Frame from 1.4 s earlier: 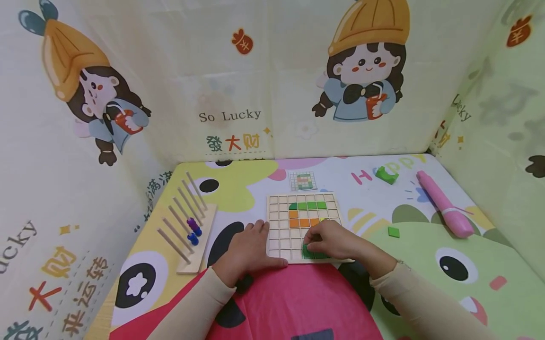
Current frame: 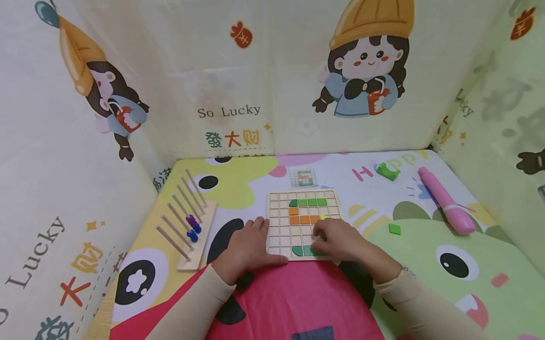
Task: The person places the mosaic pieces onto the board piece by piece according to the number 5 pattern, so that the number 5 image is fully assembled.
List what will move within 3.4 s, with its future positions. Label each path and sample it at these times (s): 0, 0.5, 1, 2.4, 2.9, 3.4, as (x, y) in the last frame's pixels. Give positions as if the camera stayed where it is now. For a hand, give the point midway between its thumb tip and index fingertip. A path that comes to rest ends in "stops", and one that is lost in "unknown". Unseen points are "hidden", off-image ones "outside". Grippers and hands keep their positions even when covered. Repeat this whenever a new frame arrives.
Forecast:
light green square mosaic piece: (395, 229) (395, 229) (395, 229) (366, 235) (330, 236) (300, 239)
right hand: (315, 245) (361, 236) (392, 233) (369, 237) (333, 237) (304, 239)

